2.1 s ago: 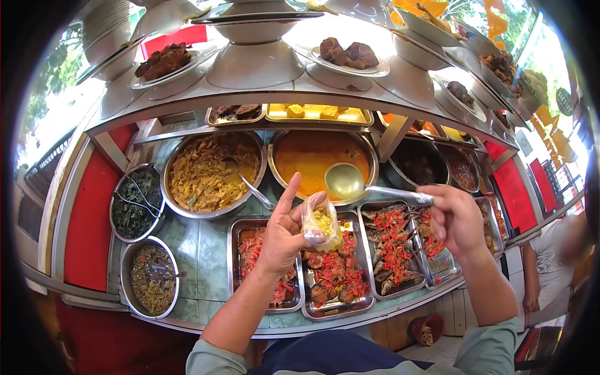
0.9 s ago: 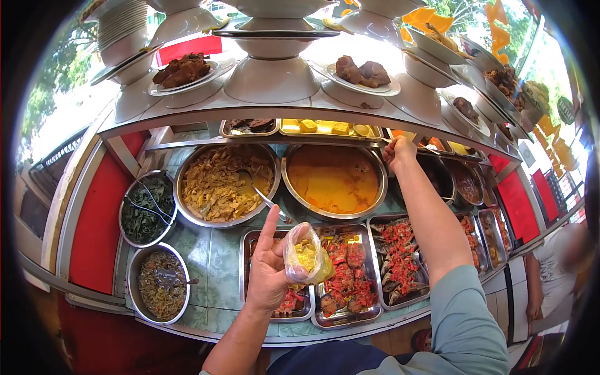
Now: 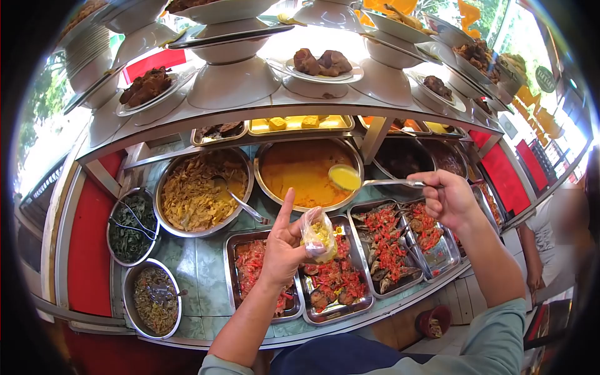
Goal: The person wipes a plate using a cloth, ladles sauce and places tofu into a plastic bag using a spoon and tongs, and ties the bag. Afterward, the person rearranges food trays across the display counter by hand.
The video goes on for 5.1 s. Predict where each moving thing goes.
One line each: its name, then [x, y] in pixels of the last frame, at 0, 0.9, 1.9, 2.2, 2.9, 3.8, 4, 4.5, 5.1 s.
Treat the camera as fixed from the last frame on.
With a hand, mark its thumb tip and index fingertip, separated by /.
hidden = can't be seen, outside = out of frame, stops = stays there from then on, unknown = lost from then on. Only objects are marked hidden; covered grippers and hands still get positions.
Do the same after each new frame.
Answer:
clear plastic bag of yellow food: [319, 235] [338, 241] [346, 240] [365, 243] [413, 273] [477, 325] [484, 353] outside outside
metal ladle: [361, 181] [359, 228] [383, 202] [447, 153] [447, 135] hidden hidden hidden hidden
left hand: [326, 246]/[289, 193] [346, 248]/[314, 194] [347, 243]/[307, 195] [374, 254]/[312, 205] [440, 278]/[359, 259] [479, 336]/[481, 290] [475, 361]/[488, 325] outside outside
right hand: [432, 178]/[412, 180] [421, 263]/[408, 239] [439, 212]/[424, 209] [471, 173]/[465, 169] [444, 143]/[452, 132] [474, 336]/[468, 330] [486, 365]/[485, 361] unknown

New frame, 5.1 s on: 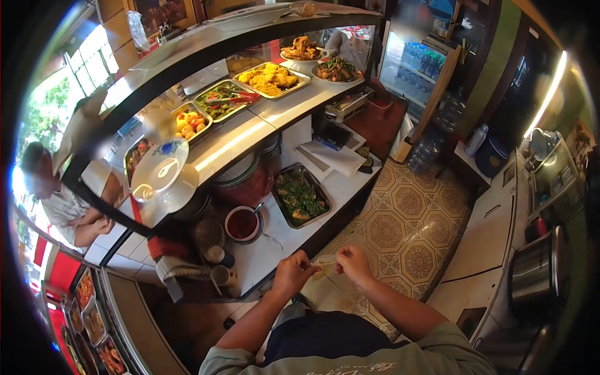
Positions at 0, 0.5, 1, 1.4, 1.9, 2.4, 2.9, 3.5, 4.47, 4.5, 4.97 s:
clear plastic bag of yellow food: [321, 268] [310, 245] [291, 273] [285, 307] [258, 344] [235, 357] [274, 286] [309, 229] [319, 204] [317, 204] [269, 257]
left hand: [319, 268]/[308, 265] [308, 249]/[303, 247] [285, 275]/[281, 275] [278, 311]/[275, 307] [255, 350]/[243, 341] [235, 356]/[237, 350] [262, 297]/[269, 302] [301, 236]/[304, 239] [311, 209]/[314, 200] [310, 207]/[313, 199] [264, 245]/[269, 235]
right hand: [337, 256]/[338, 253] [325, 238]/[322, 239] [296, 254]/[290, 255] [283, 297]/[276, 299] [256, 335]/[253, 336] [227, 346]/[220, 353] [325, 150]/[321, 143] [377, 102]/[378, 101] [335, 156]/[333, 156] [327, 171]/[325, 171] [295, 182]/[296, 190]

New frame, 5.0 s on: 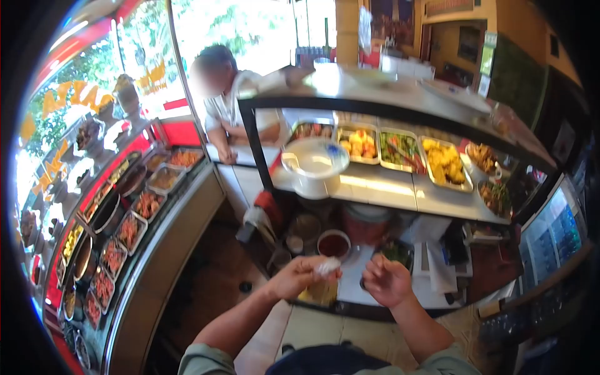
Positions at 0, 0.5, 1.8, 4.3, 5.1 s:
clear plastic bag of yellow food: [322, 286] [380, 287] [428, 243] [451, 231] [423, 241]
left hand: [327, 276]/[337, 275] [388, 239]/[390, 244] [422, 202]/[424, 195] [436, 212]/[448, 196] [422, 229]/[430, 218]
right hand: [388, 262]/[383, 267] [371, 233]/[359, 242] [360, 223]/[368, 211] [370, 244]/[370, 227] [421, 269]/[421, 257]

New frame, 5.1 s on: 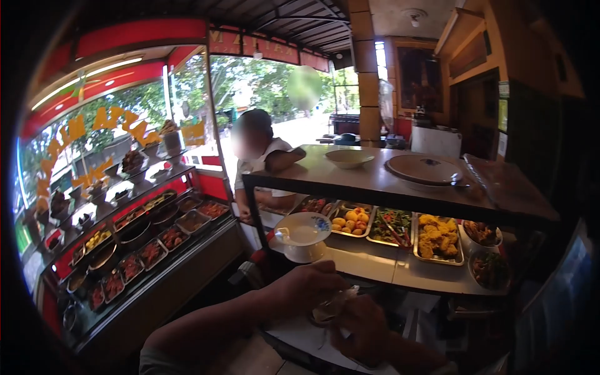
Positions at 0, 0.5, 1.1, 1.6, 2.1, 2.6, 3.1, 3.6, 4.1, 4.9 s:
clear plastic bag of yellow food: [336, 305] [334, 317] [300, 328] [296, 329] [308, 335] [311, 333] [297, 276] [305, 149] [297, 162] [297, 167]
shallow cream bowl: [350, 158] [350, 158] [350, 158] [350, 158] [350, 158] [350, 158] [350, 158] [350, 158] [347, 157] [367, 141]
left hand: [334, 295]/[346, 287] [312, 314]/[321, 303] [286, 320]/[288, 322] [287, 322]/[290, 324] [302, 343]/[305, 341] [309, 329]/[315, 322] [275, 245]/[281, 248] [283, 119]/[290, 123] [287, 179]/[291, 165] [296, 188]/[300, 164]
right hand: [333, 329]/[331, 318] [292, 343]/[288, 329] [291, 343]/[282, 335] [306, 337]/[298, 335] [312, 340]/[303, 328] [317, 331]/[308, 302] [351, 285]/[350, 258] [306, 255]/[302, 225] [355, 166]/[354, 158] [374, 148]/[376, 142]

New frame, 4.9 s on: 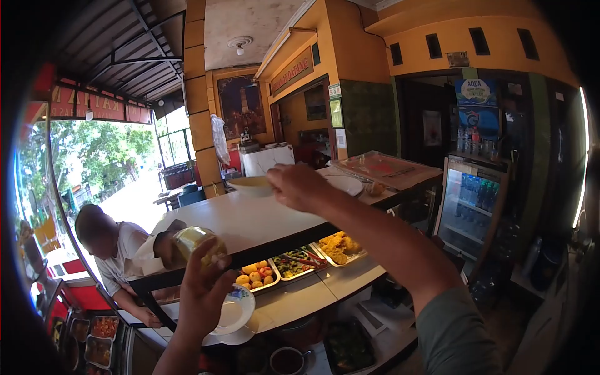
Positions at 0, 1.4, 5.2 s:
shallow cream bowl: [253, 186] hidden [401, 169]
left hand: [231, 275]/[214, 243] [303, 348]/[314, 355] unknown
right hand: [279, 191]/[278, 183] [404, 331]/[396, 329] unknown

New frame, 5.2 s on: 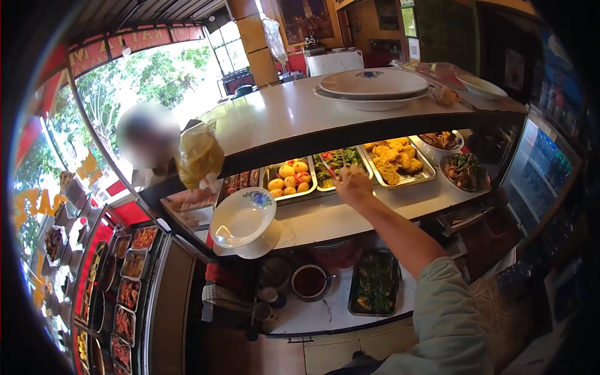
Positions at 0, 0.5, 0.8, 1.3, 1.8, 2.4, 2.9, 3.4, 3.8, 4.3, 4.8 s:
steel tray of yellow fried pieces: [397, 161] [397, 161] [401, 168] [408, 182] [447, 247] [499, 277] [494, 273] [488, 266] [431, 248] [371, 222] [371, 212]
steel tray of red chili dish: hidden hidden hidden [272, 319] [304, 287] [417, 195] [398, 162] [390, 157] stops

